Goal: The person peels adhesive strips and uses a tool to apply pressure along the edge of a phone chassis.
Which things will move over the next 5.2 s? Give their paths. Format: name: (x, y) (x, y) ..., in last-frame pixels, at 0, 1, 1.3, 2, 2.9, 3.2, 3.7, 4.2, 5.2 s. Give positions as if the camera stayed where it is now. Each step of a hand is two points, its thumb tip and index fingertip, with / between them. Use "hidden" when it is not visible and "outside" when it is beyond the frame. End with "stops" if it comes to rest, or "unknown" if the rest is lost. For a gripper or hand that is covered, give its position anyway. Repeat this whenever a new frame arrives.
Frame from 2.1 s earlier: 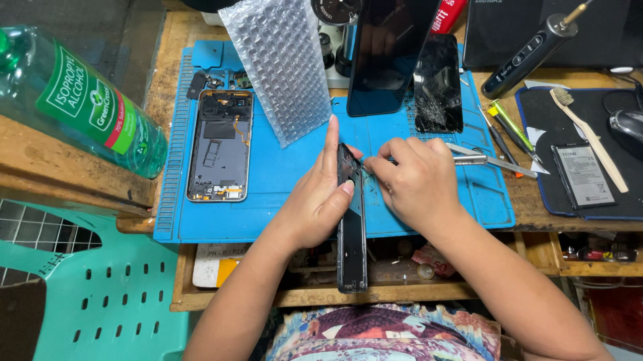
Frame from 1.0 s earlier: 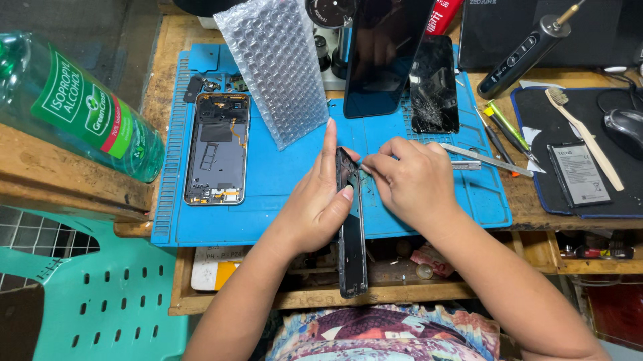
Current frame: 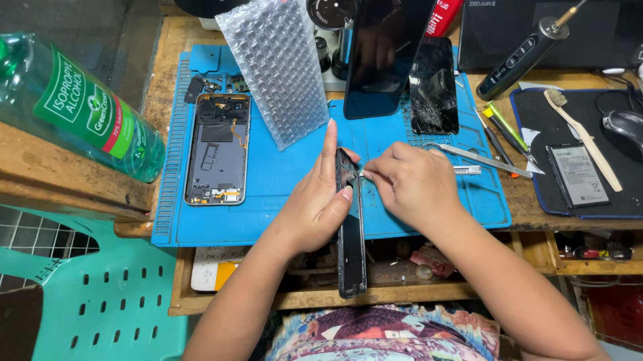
silver craft knife: (460, 170) (461, 175) (460, 177) (460, 185) (463, 184) (464, 185) (465, 175) (457, 162) (457, 173)
left hand: (348, 193)/(328, 121) (349, 193)/(329, 120) (349, 193)/(329, 120) (348, 193)/(328, 119) (349, 192)/(329, 121) (350, 193)/(330, 119) (351, 195)/(330, 121) (339, 180)/(325, 123) (343, 181)/(328, 121)
right hand: (367, 172)/(369, 170) (369, 179)/(371, 177) (369, 180)/(371, 178) (367, 188)/(368, 184) (371, 185)/(373, 183) (373, 186)/(373, 184) (369, 170)/(371, 165) (369, 170)/(368, 167) (375, 181)/(365, 168)

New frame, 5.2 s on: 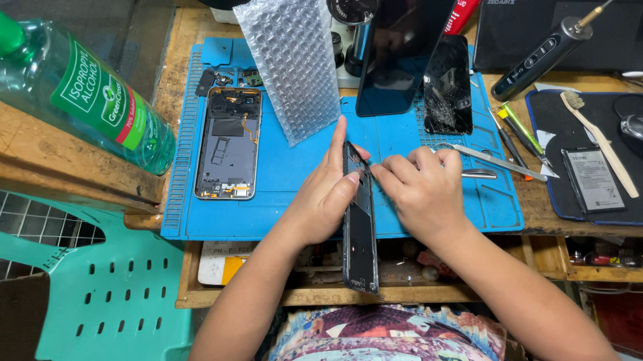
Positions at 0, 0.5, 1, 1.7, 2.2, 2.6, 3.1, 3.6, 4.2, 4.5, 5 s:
left hand: (354, 178)/(339, 118) (360, 188)/(341, 117) (359, 189)/(341, 116) (361, 193)/(344, 116) (363, 194)/(343, 116) stops
right hand: (385, 179)/(376, 166) (387, 183)/(377, 173) (381, 172)/(378, 169) (381, 183)/(379, 179) (384, 173)/(376, 166) stops

